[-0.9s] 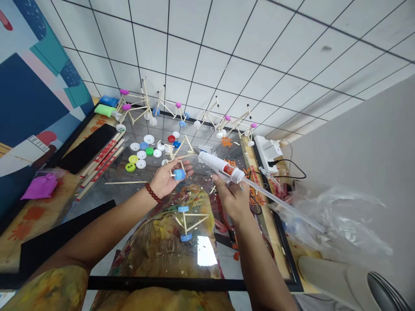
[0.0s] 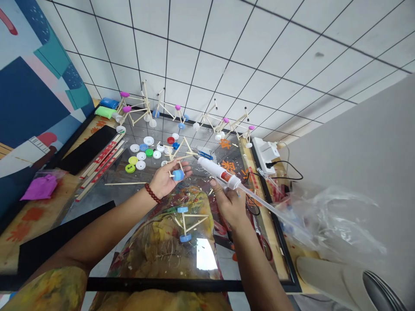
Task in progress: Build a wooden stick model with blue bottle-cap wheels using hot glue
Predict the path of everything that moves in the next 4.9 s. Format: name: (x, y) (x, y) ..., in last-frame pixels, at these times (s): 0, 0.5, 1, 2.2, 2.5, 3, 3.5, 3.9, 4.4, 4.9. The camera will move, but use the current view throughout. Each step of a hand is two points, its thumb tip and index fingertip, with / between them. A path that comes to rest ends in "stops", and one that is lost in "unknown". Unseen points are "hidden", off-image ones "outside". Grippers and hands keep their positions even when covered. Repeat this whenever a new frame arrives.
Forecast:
white hot glue gun: (219, 173) (220, 172) (221, 171) (240, 174) (241, 176) stops
wooden stick frame with blue bottle cap: (181, 160) (181, 160) (182, 160) (183, 157) (189, 160) (190, 162) (187, 160) (182, 155) (178, 153) (177, 151)
blue utility knife: (206, 155) (206, 155) (206, 155) (206, 155) (206, 155) (206, 155) (206, 155) (206, 155) (201, 155) (210, 177)
left hand: (177, 161)/(182, 159) (178, 161)/(183, 159) (178, 161)/(183, 159) (185, 168)/(178, 149) (190, 172)/(184, 150) (189, 176)/(183, 149) (186, 170)/(181, 149) (183, 165)/(175, 145) (182, 165)/(169, 144) (183, 165)/(170, 143)

